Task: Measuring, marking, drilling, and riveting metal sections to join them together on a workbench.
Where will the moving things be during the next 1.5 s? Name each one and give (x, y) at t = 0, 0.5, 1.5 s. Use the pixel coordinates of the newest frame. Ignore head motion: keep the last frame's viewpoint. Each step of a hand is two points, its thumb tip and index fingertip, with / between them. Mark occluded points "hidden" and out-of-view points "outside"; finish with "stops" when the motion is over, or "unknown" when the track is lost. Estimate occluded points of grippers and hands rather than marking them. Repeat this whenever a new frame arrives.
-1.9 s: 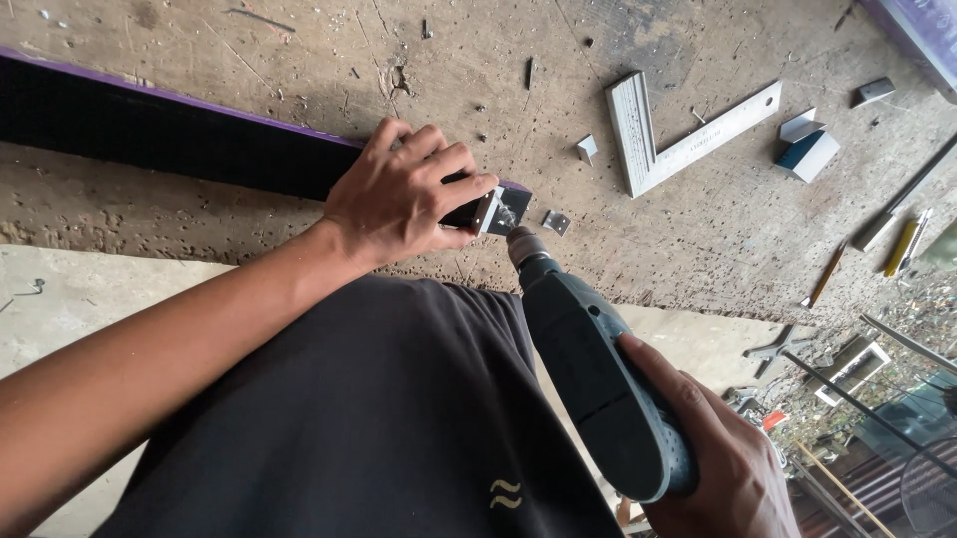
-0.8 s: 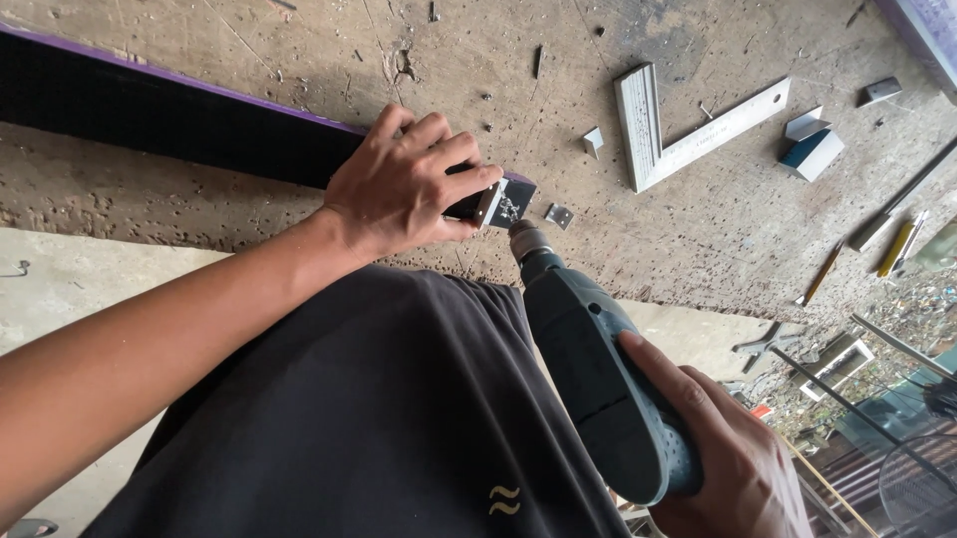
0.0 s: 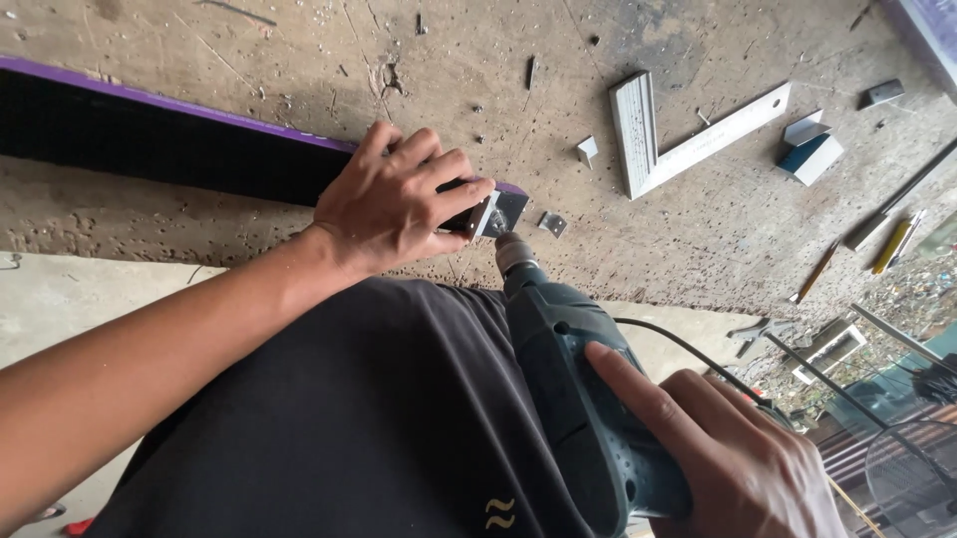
blue-green electric drill: (583, 392) (585, 388) (584, 360)
long black metal section: (224, 154) (235, 142) (186, 128)
right hand: (654, 494)/(602, 344) (649, 444)/(593, 347) (684, 453)/(602, 314)

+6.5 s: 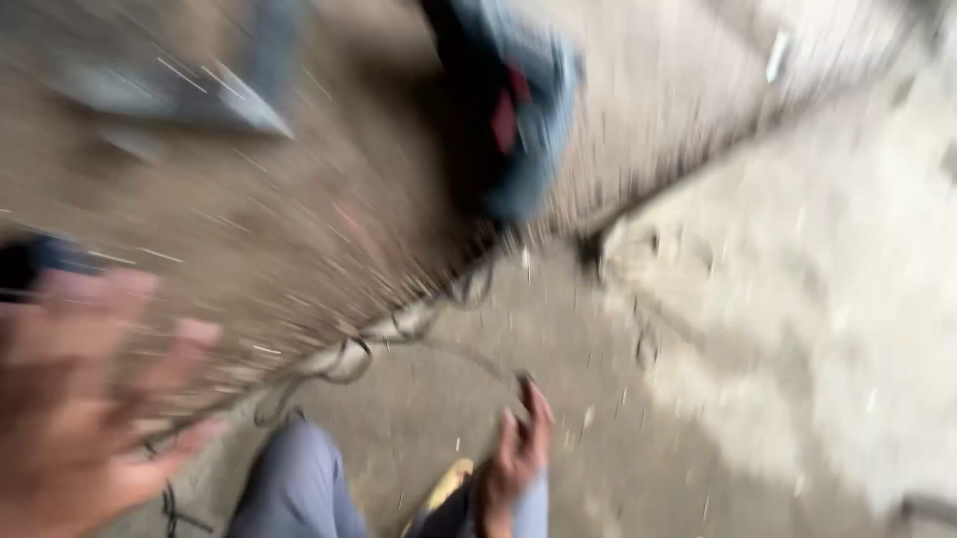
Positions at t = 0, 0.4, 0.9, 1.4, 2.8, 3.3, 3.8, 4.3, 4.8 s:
steel try square: (266, 67) (266, 67) outside outside (355, 220) (371, 278) (377, 300) (354, 202) (279, 189)
yellow pencil: hidden (911, 101) (911, 101) (911, 101) (911, 101) (903, 94) (896, 87) outside (214, 136)
left hand: (215, 423)/(200, 331) outside outside unknown
right hand: (511, 415)/(529, 386) (516, 174)/(511, 125) outside outside outside outside (893, 107)/(911, 102) (377, 130)/(328, 55) (345, 213)/(299, 156)

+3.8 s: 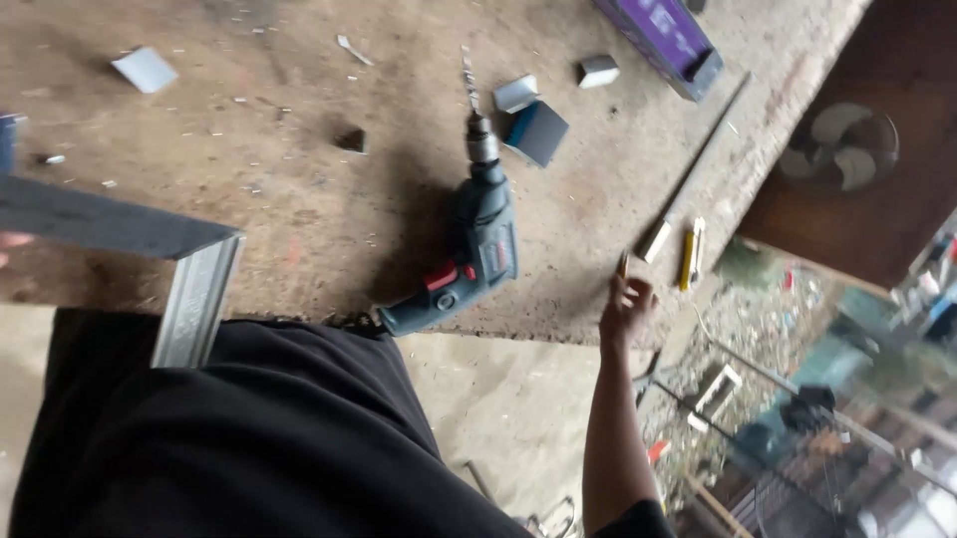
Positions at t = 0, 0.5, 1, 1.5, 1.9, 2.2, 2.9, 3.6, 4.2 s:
steel try square: (120, 227) (96, 208) outside outside outside outside outside outside outside
yellow pencil: (624, 276) outside outside outside outside outside outside outside outside
left hand: (36, 109)/(90, 162) outside outside outside outside outside outside outside outside
right hand: (622, 278)/(631, 282) (125, 229)/(95, 118) (78, 218)/(32, 141) (112, 234)/(71, 143) (113, 232)/(81, 145) (113, 233)/(84, 143) (108, 233)/(89, 141) (163, 67)/outside outside

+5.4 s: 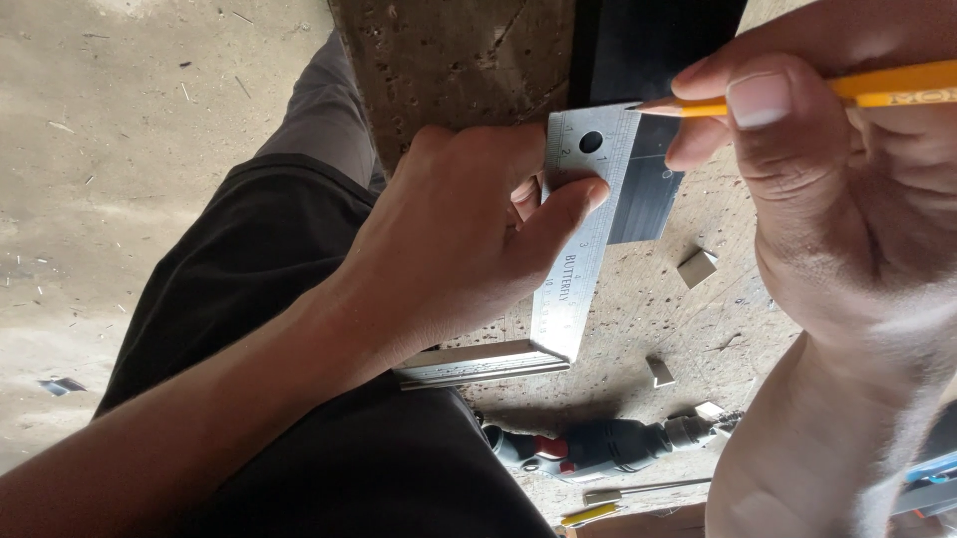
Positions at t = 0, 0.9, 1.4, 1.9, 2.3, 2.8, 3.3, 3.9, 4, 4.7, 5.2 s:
steel try square: (567, 276) (562, 272) (560, 271) (560, 273) (569, 274) (579, 319) outside (680, 26) (666, 38) (597, 47) (599, 49)
yellow pencil: hidden (836, 87) (840, 68) (656, 283) (550, 407) (498, 495) (446, 426) (344, 517) (420, 513) (623, 407) (616, 344)
left hand: (595, 191)/(549, 214) (592, 186)/(541, 211) (587, 176)/(541, 207) (601, 171)/(538, 208) (593, 169)/(580, 169) (850, 206)/(668, 170) outside (407, 98)/(581, 88) (420, 121)/(583, 96) (399, 42)/(577, 116) (416, 92)/(568, 105)

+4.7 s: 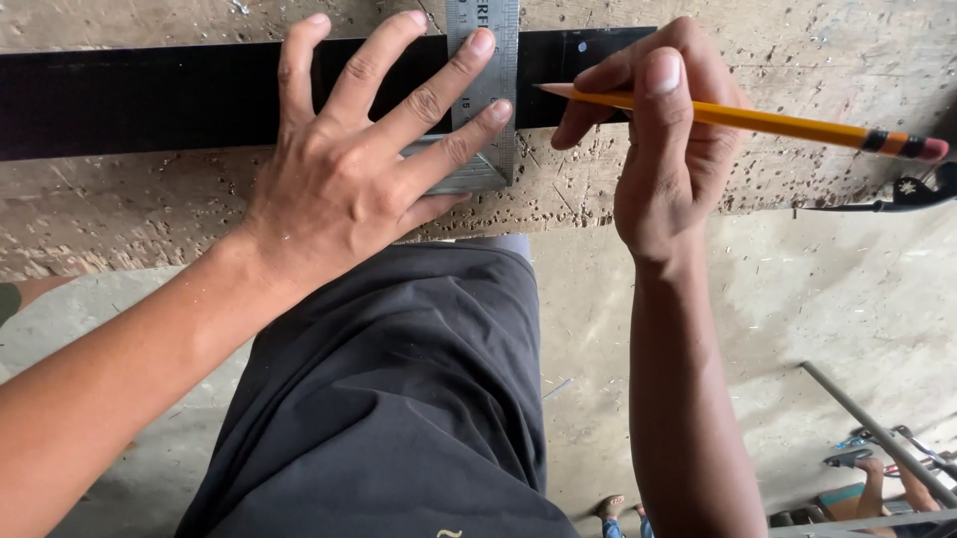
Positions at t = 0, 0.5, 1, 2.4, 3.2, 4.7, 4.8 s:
steel try square: (483, 67) (482, 72) (478, 74) (480, 75) (474, 41) (671, 106) (672, 106)
yellow pencil: (740, 118) (677, 111) (670, 115) (665, 233) (618, 265) (826, 164) (821, 163)
left hand: (474, 185)/(513, 102) (494, 188)/(507, 107) (498, 189)/(503, 106) (483, 193)/(495, 111) (471, 196)/(491, 109) (502, 113)/(525, 131) (505, 116)/(530, 122)
right hand: (667, 56)/(593, 92) (588, 41)/(573, 48) (588, 48)/(572, 53) (573, 175)/(546, 180) (541, 193)/(531, 217) (806, 84)/(801, 50) (799, 83)/(800, 47)

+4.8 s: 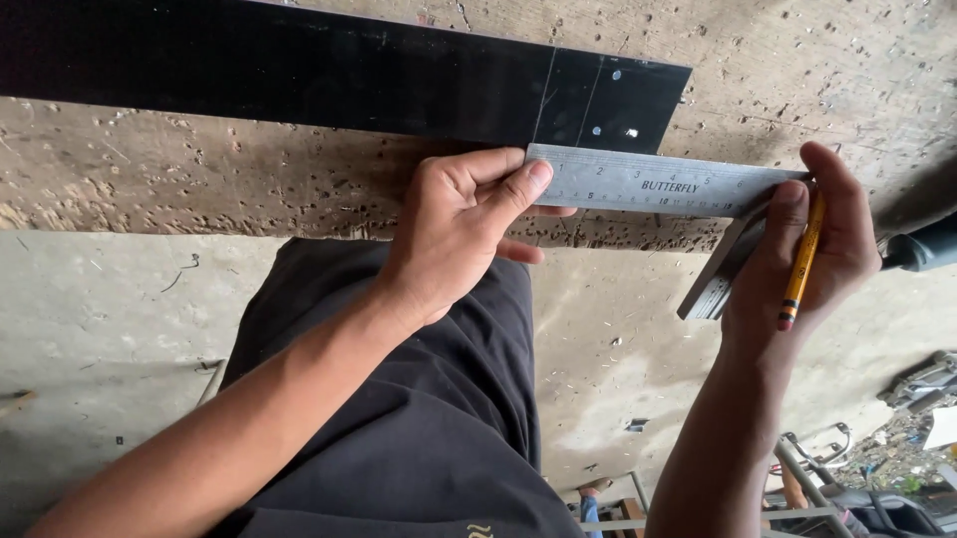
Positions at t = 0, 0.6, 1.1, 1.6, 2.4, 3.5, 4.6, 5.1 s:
steel try square: (692, 188) (691, 190) (689, 192) (690, 190) (694, 191) (696, 190) (550, 105) hidden
yellow pencil: (803, 257) (802, 258) (799, 257) (801, 257) (799, 254) (798, 253) (905, 333) (811, 256)
left hand: (545, 177)/(564, 181) (551, 171)/(570, 185) (549, 171)/(565, 193) (550, 174)/(565, 199) (556, 170)/(569, 188) (557, 171)/(551, 212) outside/(338, 25) unknown
right hand: (799, 185)/(805, 151) (795, 193)/(804, 154) (794, 189)/(801, 155) (795, 185)/(800, 153) (800, 184)/(804, 152) (802, 179)/(803, 152) (814, 289)/outside (752, 215)/(833, 239)

